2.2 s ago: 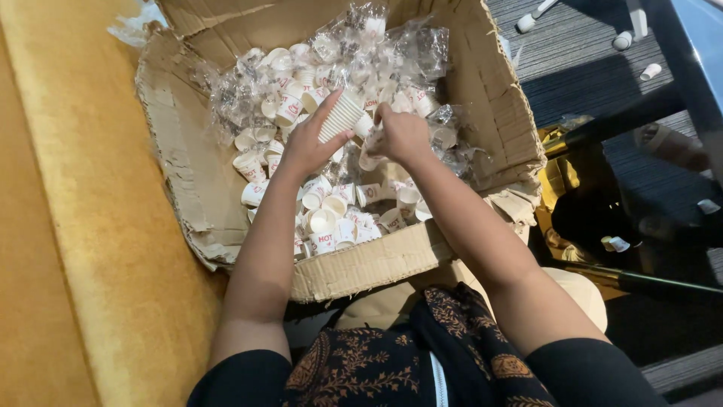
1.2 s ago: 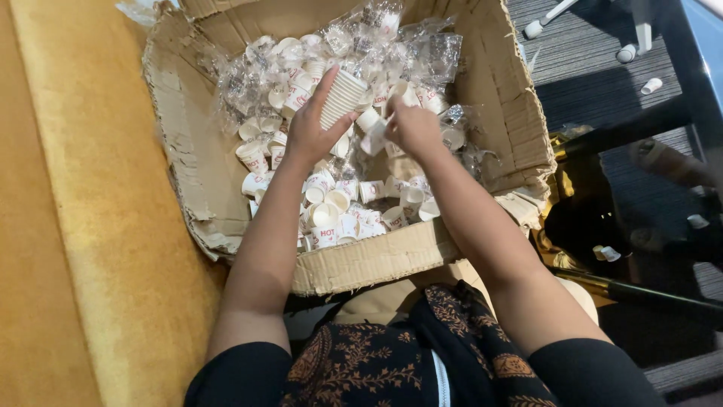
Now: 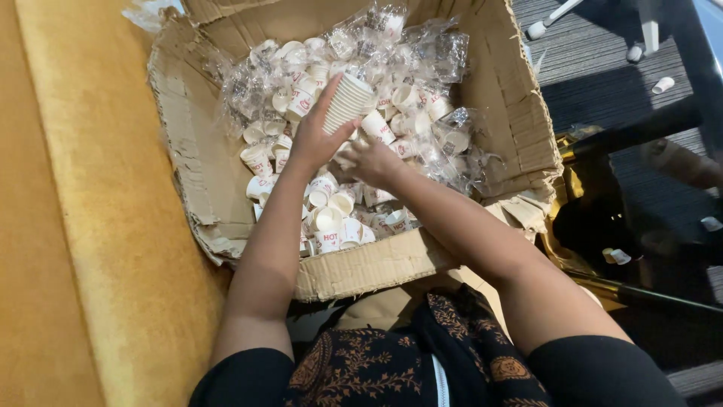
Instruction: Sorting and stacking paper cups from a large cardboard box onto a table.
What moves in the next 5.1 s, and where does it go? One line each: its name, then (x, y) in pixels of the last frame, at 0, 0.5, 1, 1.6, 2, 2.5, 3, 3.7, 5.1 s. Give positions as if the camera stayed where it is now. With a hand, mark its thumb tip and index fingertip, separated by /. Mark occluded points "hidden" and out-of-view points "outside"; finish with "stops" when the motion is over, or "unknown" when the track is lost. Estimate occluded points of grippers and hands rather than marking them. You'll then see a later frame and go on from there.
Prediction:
tall stack of paper cups: (348, 103) (353, 111) (356, 113) (361, 123) (358, 106) (363, 116) (357, 107) (351, 107) (359, 103)
white paper cup: hidden (391, 124) (401, 106) hidden hidden hidden hidden hidden hidden
white paper cup: hidden hidden (389, 169) (389, 169) (388, 171) (377, 101) hidden hidden hidden
white paper cup: hidden hidden hidden (410, 170) (410, 170) (410, 170) (413, 141) (418, 90) hidden
left hand: (358, 123)/(337, 71) (361, 130)/(347, 80) (364, 135)/(353, 84) (371, 148)/(369, 94) (365, 129)/(350, 76) (365, 139)/(358, 93) (360, 129)/(347, 79) (355, 132)/(340, 83) (362, 128)/(350, 79)
right hand: (356, 175)/(341, 169) (389, 149)/(401, 131) (386, 124)/(409, 122) (380, 104)/(367, 94) (390, 169)/(383, 156) (384, 103)/(377, 96) (387, 179)/(396, 187) (406, 80)/(402, 71) (420, 72)/(424, 59)

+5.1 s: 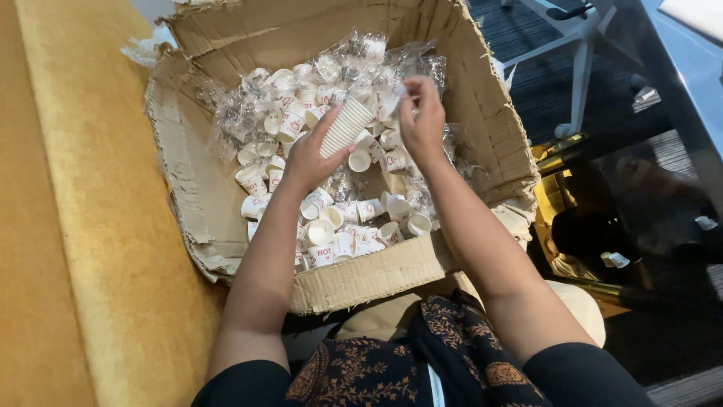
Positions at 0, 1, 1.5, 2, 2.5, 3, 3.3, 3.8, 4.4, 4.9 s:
tall stack of paper cups: (345, 128) (357, 162) (543, 170) outside outside outside outside hidden hidden hidden
left hand: (352, 150)/(338, 103) (354, 142)/(351, 112) (480, 129)/(494, 131) (677, 258)/(676, 245) (573, 233)/(575, 213) (288, 142)/(271, 114) (204, 137)/(190, 119) (285, 160)/(244, 145) (275, 147)/(276, 150) (296, 146)/(314, 156)
right hand: (405, 94)/(408, 82) (349, 190)/(344, 123) (481, 182)/(528, 142) outside outside outside (710, 273)/(712, 292) (398, 198)/(407, 182) (385, 194)/(389, 178) (373, 147)/(383, 118)

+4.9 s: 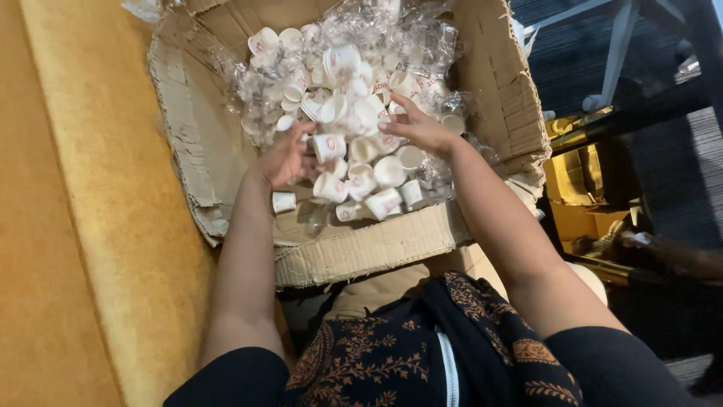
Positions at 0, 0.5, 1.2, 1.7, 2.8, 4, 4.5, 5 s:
short stack of paper cups: hidden hidden (324, 137) (378, 129) (360, 119) (359, 117) (364, 137) (330, 119)
left hand: (300, 126)/(319, 136) (348, 166)/(349, 151) (318, 149)/(318, 116) (394, 145)/(385, 101) (383, 127)/(359, 104) (383, 124)/(365, 105) (381, 157)/(383, 104) (350, 126)/(334, 104)
right hand: (381, 130)/(392, 99) (387, 157)/(387, 141) (409, 121)/(423, 123) (389, 136)/(385, 127) (461, 86)/(463, 84) (465, 102)/(468, 83) (373, 131)/(374, 145) (416, 102)/(423, 86)

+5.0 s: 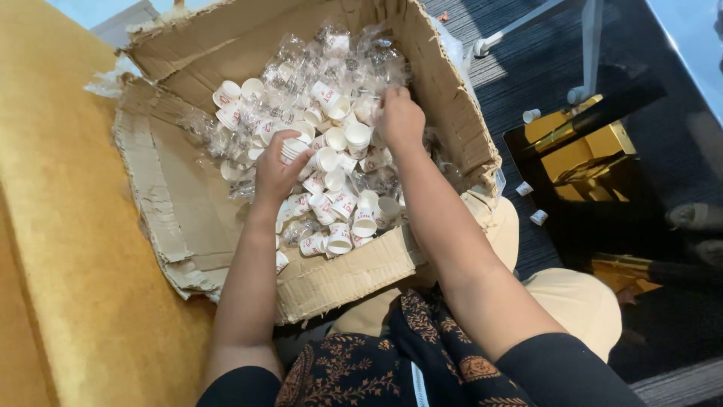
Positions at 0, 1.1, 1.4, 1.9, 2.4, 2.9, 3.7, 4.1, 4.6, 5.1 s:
short stack of paper cups: (294, 149) (301, 156) (299, 151) (302, 145) (337, 139) (338, 136) (329, 127) (332, 135) (335, 135) (328, 127)
white paper cup: hidden (349, 128) (364, 98) hidden hidden hidden hidden hidden hidden hidden
white paper cup: hidden hidden hidden (363, 141) (363, 133) (355, 124) hidden hidden hidden hidden
white paper cup: hidden hidden hidden hidden hidden hidden (379, 132) (368, 105) hidden hidden
left hand: (312, 152)/(296, 135) (322, 161)/(306, 135) (319, 157)/(300, 127) (325, 147)/(303, 128) (354, 148)/(339, 117) (350, 154)/(339, 106) (351, 136)/(328, 99) (354, 143)/(337, 98) (354, 146)/(341, 116) (347, 133)/(330, 101)
right hand: (378, 119)/(381, 104) (357, 143)/(352, 132) (354, 121)/(372, 93) (352, 155)/(355, 132) (365, 152)/(368, 137) (352, 126)/(354, 100) (378, 147)/(384, 134) (381, 95)/(395, 75) (356, 112)/(357, 104) (382, 147)/(387, 140)

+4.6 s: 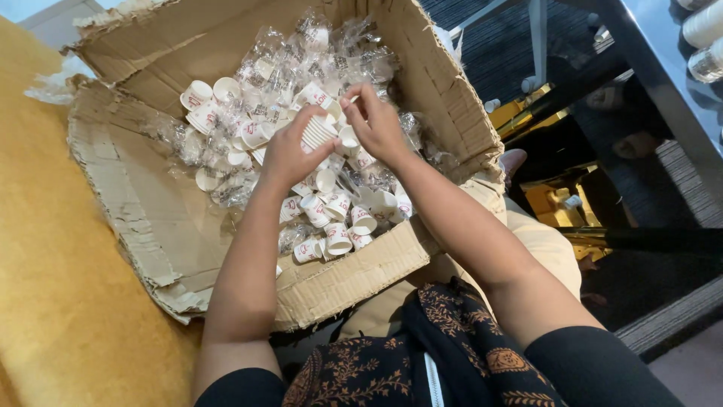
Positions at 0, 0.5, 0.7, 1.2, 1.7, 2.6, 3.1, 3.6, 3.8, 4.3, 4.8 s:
short stack of paper cups: (317, 133) (310, 124) (313, 124) (319, 129) (317, 132) (324, 141) (300, 119) stops
white paper cup: hidden (363, 131) (364, 115) (333, 110) hidden hidden hidden hidden hidden hidden hidden
white paper cup: hidden hidden hidden hidden hidden hidden hidden (376, 104) (377, 73) hidden hidden
white paper cup: hidden hidden hidden hidden hidden hidden hidden hidden hidden (355, 131) (348, 109)
left hand: (339, 144)/(322, 113) (331, 131)/(311, 97) (334, 134)/(315, 99) (336, 143)/(311, 107) (337, 145)/(319, 113) (342, 153)/(330, 109) (321, 123)/(294, 92) (326, 129)/(299, 94) (327, 127)/(300, 92) (328, 129)/(304, 89) (326, 131)/(300, 85)
right hand: (338, 108)/(338, 100) (362, 144)/(366, 138) (355, 134)/(372, 118) (340, 121)/(339, 128) (341, 133)/(354, 130) (336, 122)/(332, 109) (363, 137)/(353, 136) (353, 108)/(386, 84) (373, 78)/(385, 70) (344, 123)/(350, 126) (350, 139)/(349, 123)

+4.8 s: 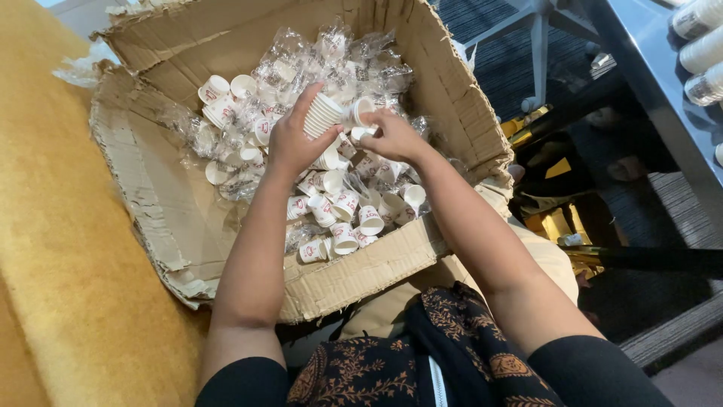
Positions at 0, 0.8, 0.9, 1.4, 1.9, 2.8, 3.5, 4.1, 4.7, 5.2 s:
short stack of paper cups: (322, 115) (335, 133) (343, 142) (330, 118) (332, 121) (328, 115) (324, 110) (346, 137) (333, 118) (340, 123)
white paper cup: (361, 111) (349, 119) hidden hidden hidden hidden hidden hidden hidden hidden
white paper cup: hidden (357, 156) (356, 157) (354, 161) (366, 110) hidden hidden hidden hidden hidden
white paper cup: hidden hidden hidden hidden hidden (394, 173) (385, 148) (377, 124) hidden hidden
white paper cup: hidden hidden hidden hidden hidden hidden hidden (395, 156) (386, 124) (378, 94)
left hand: (341, 128)/(320, 83) (352, 153)/(342, 99) (360, 164)/(359, 110) (347, 128)/(329, 90) (354, 137)/(334, 81) (348, 127)/(326, 78) (343, 120)/(320, 74) (360, 158)/(357, 104) (346, 132)/(334, 87) (355, 140)/(344, 91)
right hand: (361, 140)/(361, 125) (359, 116)/(361, 129) (359, 121)/(363, 136) (358, 165)/(357, 149) (369, 108)/(367, 122) (374, 119)/(369, 119) (385, 179)/(379, 158) (381, 103)/(368, 105) (369, 155)/(368, 143) (378, 101)/(395, 77)

